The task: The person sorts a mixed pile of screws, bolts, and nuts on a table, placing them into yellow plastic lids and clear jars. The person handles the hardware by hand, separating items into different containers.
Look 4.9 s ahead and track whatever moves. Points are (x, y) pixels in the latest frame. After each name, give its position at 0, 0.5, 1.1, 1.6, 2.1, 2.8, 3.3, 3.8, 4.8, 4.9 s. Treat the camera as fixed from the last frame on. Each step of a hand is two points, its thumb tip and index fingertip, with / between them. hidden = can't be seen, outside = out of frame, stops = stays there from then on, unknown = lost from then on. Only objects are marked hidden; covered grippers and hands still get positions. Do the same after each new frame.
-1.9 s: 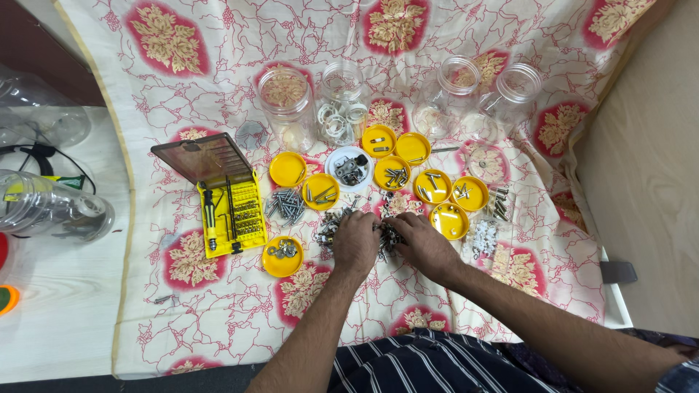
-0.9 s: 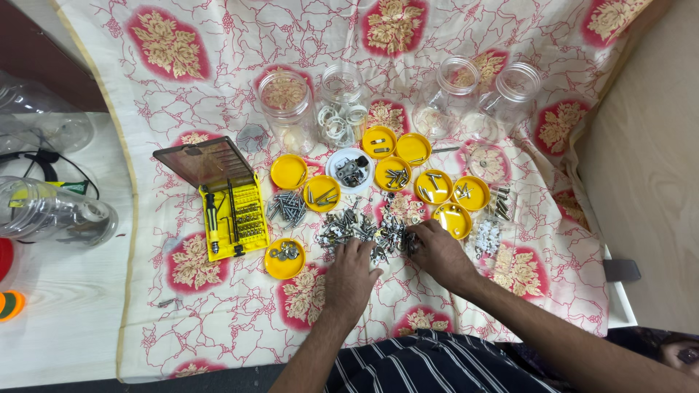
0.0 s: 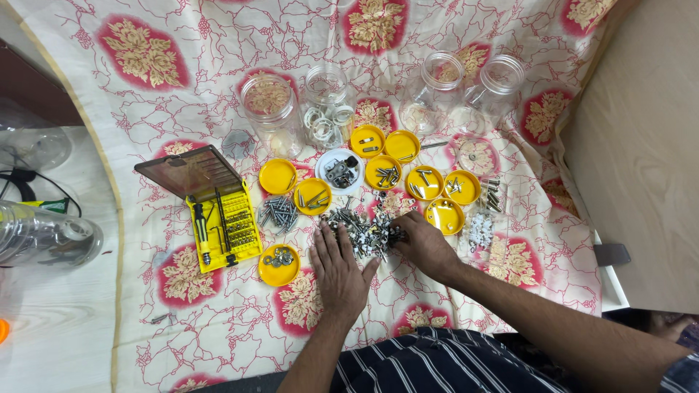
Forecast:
left hand: (379, 258)/(338, 225) (376, 270)/(336, 237) (381, 249)/(360, 215) (366, 226)/(355, 208) (371, 224)/(356, 202) (366, 221)/(362, 204) (368, 215)/(362, 203) (367, 211)/(363, 209) (377, 209)/(379, 205) (373, 208)/(376, 206)
right hand: (396, 247)/(393, 225) (398, 250)/(398, 220) (393, 243)/(392, 233) (395, 223)/(393, 214) (397, 242)/(390, 220) (398, 247)/(388, 224) (397, 247)/(388, 225) (396, 247)/(389, 225) (385, 221)/(386, 212) (385, 219)/(387, 211)

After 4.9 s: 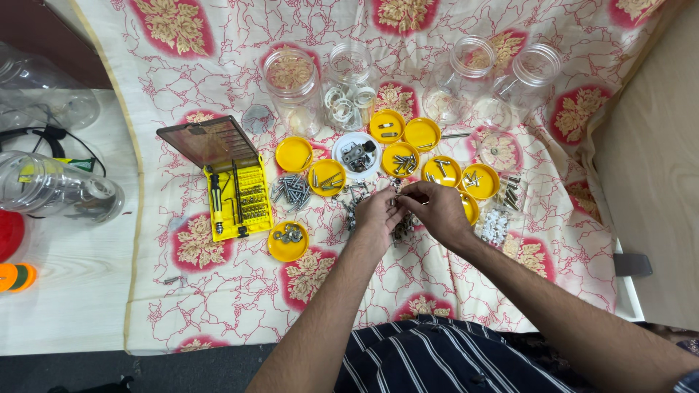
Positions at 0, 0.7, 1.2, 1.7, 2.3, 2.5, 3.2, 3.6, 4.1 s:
pile of mixed screws, nuts and clips: (378, 218) (378, 218) (378, 218) (378, 218) (378, 218) (378, 218) (389, 206) (391, 208) (384, 212)
long silver screw: (396, 196) (350, 185) (292, 188) hidden hidden hidden hidden hidden hidden
small metal bolt: hidden (406, 201) (399, 202) (392, 211) (404, 214) (417, 210) (439, 184) hidden hidden
left hand: (391, 190)/(393, 188) (345, 187)/(345, 184) (299, 187)/(292, 179) (387, 216)/(385, 215) (402, 223)/(400, 219) (406, 223)/(401, 213) (383, 216)/(372, 186) (389, 222)/(380, 193) (358, 208)/(366, 194)
right hand: (403, 201)/(405, 193) (408, 204)/(406, 203) (404, 209)/(402, 208) (404, 212)/(400, 213) (411, 217)/(408, 222) (425, 209)/(422, 214) (443, 194)/(443, 186) (415, 222)/(409, 204) (409, 242)/(405, 210)

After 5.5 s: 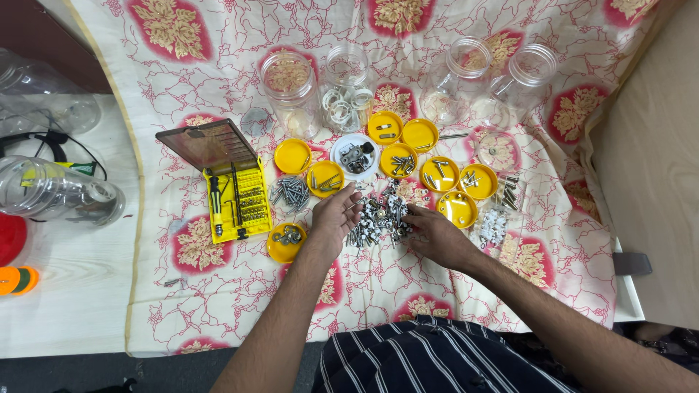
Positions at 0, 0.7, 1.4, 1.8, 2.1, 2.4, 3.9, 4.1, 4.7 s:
long silver screw: (357, 190) (341, 202) (299, 189) hidden hidden hidden hidden hidden hidden
long silver screw: hidden hidden hidden hidden hidden (362, 200) (389, 221) (339, 198) (305, 187)
left hand: (352, 188)/(352, 193) (339, 201)/(339, 202) (304, 195)/(299, 188) (355, 210)/(351, 198) (353, 208)/(354, 201) (362, 206)/(358, 201) (393, 230)/(390, 215) (342, 206)/(337, 195) (319, 194)/(304, 179)
right hand: (407, 245)/(405, 218) (406, 247)/(403, 218) (409, 247)/(404, 220) (409, 249)/(403, 220) (408, 250)/(403, 220) (408, 251)/(403, 223) (404, 223)/(403, 228) stops

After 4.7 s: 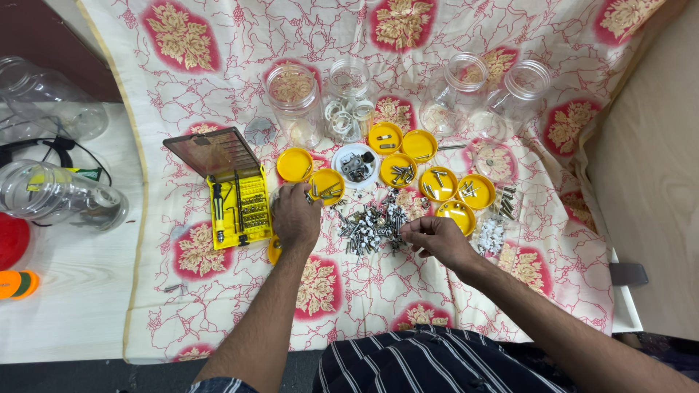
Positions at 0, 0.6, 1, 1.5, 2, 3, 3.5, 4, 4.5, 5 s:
left hand: (322, 203)/(307, 187) (313, 204)/(304, 193) (301, 196)/(296, 197) (380, 232)/(380, 223) (361, 218)/(358, 218) (375, 253)/(364, 215) (367, 231)/(365, 221) (381, 240)/(371, 214) (375, 227)/(369, 214) (372, 220)/(369, 221)
right hand: (407, 235)/(404, 237) (407, 238)/(404, 240) (408, 240)/(404, 241) (402, 230)/(395, 230) (405, 229)/(395, 227) (399, 266)/(383, 235) (398, 242)/(398, 233) (396, 232)/(399, 225) (405, 227)/(406, 214) (406, 243)/(404, 226)

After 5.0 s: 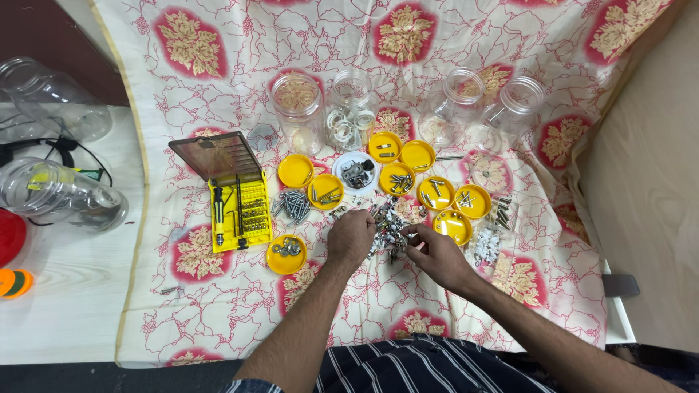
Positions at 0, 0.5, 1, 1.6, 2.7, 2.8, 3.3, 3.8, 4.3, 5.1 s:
pile of mixed screws, nuts and clips: (383, 227) (369, 231) stops
long silver screw: hidden hidden hidden (401, 233) (353, 207) (326, 203) (296, 209) hidden hidden hidden
short metal screw: hidden hidden hidden hidden (402, 234) (403, 234) (399, 226) (393, 221) (390, 221) (417, 209)
left hand: (373, 226)/(369, 227) (365, 215)/(359, 208) (374, 224)/(367, 226) (397, 235)/(401, 237) (350, 207)/(352, 208) (327, 206)/(324, 207) (307, 210)/(299, 207) (385, 219)/(387, 219) (385, 221)/(380, 230) (288, 201)/(284, 204)
right hand: (407, 249)/(404, 233) (411, 255)/(399, 256) (404, 258)/(402, 264) (410, 230)/(402, 237) (409, 237)/(399, 227) (412, 236)/(403, 228) (414, 227)/(400, 223) (406, 219)/(392, 215) (399, 221)/(392, 225) (422, 212)/(417, 213)

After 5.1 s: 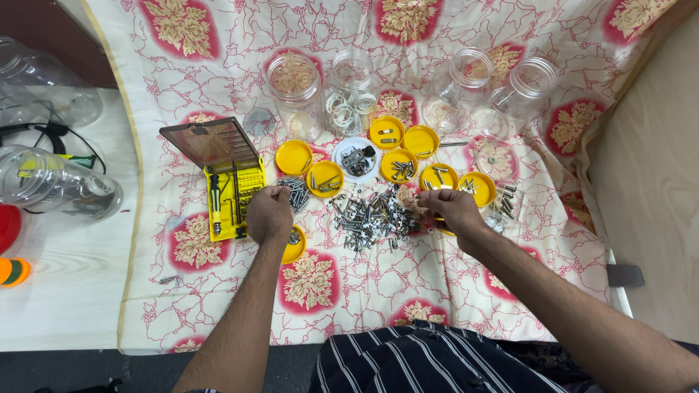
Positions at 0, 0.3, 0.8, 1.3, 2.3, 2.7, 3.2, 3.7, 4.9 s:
pile of mixed screws, nuts and clips: (371, 217) (371, 217) (383, 223) (387, 221) (387, 221) (387, 221) (387, 221) (391, 226) (380, 226)
short metal screw: (419, 198) (411, 177) hidden hidden hidden hidden hidden hidden hidden
small white cable clip: hidden hidden hidden (397, 202) (477, 215) (502, 229) (502, 230) hidden hidden
left hand: (287, 189)/(283, 192) (307, 188)/(302, 184) (368, 220)/(370, 202) (361, 210)/(363, 203) (376, 228)/(381, 217) (376, 223)/(380, 214) (382, 224)/(380, 215) (394, 231)/(389, 217) (412, 209)/(407, 201)
right hand: (424, 200)/(420, 202) (417, 179)/(414, 179) (392, 220)/(385, 202) (401, 206)/(402, 206) (488, 212)/(480, 211) (509, 227)/(505, 225) (503, 229)/(505, 225) (414, 234)/(415, 221) (423, 199)/(415, 204)

